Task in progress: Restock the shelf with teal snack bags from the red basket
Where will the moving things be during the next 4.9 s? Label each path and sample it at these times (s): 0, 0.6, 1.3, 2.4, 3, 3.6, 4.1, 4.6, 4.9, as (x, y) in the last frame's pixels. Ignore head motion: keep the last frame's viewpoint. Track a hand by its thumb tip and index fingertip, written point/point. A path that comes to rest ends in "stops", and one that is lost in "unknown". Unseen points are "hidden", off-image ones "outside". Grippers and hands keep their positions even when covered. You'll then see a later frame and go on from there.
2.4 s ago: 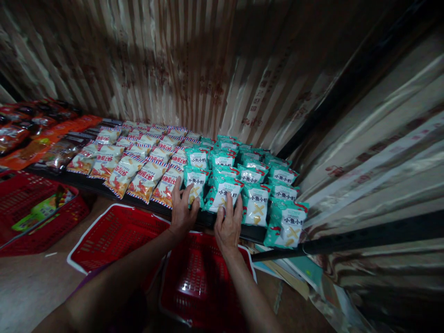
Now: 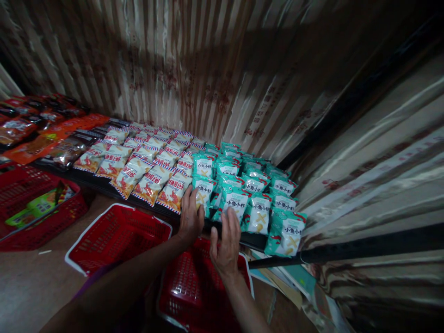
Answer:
teal snack bag: (234, 206) (233, 210) (233, 210) (233, 210) (233, 210) (233, 210) (233, 209) (226, 203) (226, 203)
left hand: (200, 205)/(197, 189) (193, 186)/(193, 175) (201, 161)/(201, 151) (204, 164)/(206, 154) (204, 159)/(206, 154) (194, 201)/(197, 190) (205, 211)/(205, 193) (204, 209)/(205, 195) (208, 211)/(208, 196)
right hand: (216, 229)/(224, 214) (199, 215)/(205, 199) (192, 200)/(207, 187) (192, 197)/(205, 185) (192, 197)/(206, 185) (198, 204)/(208, 191) (224, 219)/(239, 205) (216, 211)/(231, 198) (216, 212)/(229, 198)

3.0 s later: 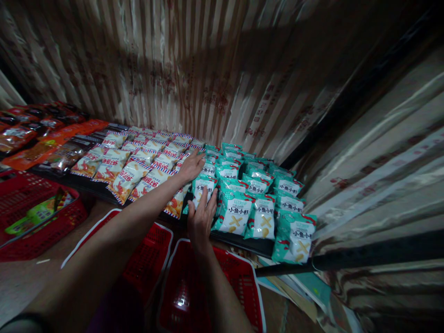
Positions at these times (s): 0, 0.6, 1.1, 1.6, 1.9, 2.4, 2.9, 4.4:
teal snack bag: (235, 215) (235, 215) (235, 212) (227, 205) (227, 205) (227, 205) (227, 208) (228, 209)
left hand: (203, 160)/(205, 155) (193, 204)/(197, 193) (205, 214)/(205, 195) (205, 213)/(205, 198) (209, 215)/(208, 199) (213, 218)/(219, 204) (215, 219)/(222, 205) (216, 218)/(218, 199)
right hand: (191, 200)/(205, 188) (198, 208)/(208, 193) (226, 223)/(241, 207) (217, 215)/(232, 200) (217, 215)/(231, 200) (219, 216)/(231, 200) (222, 218)/(232, 202) (225, 218)/(246, 203)

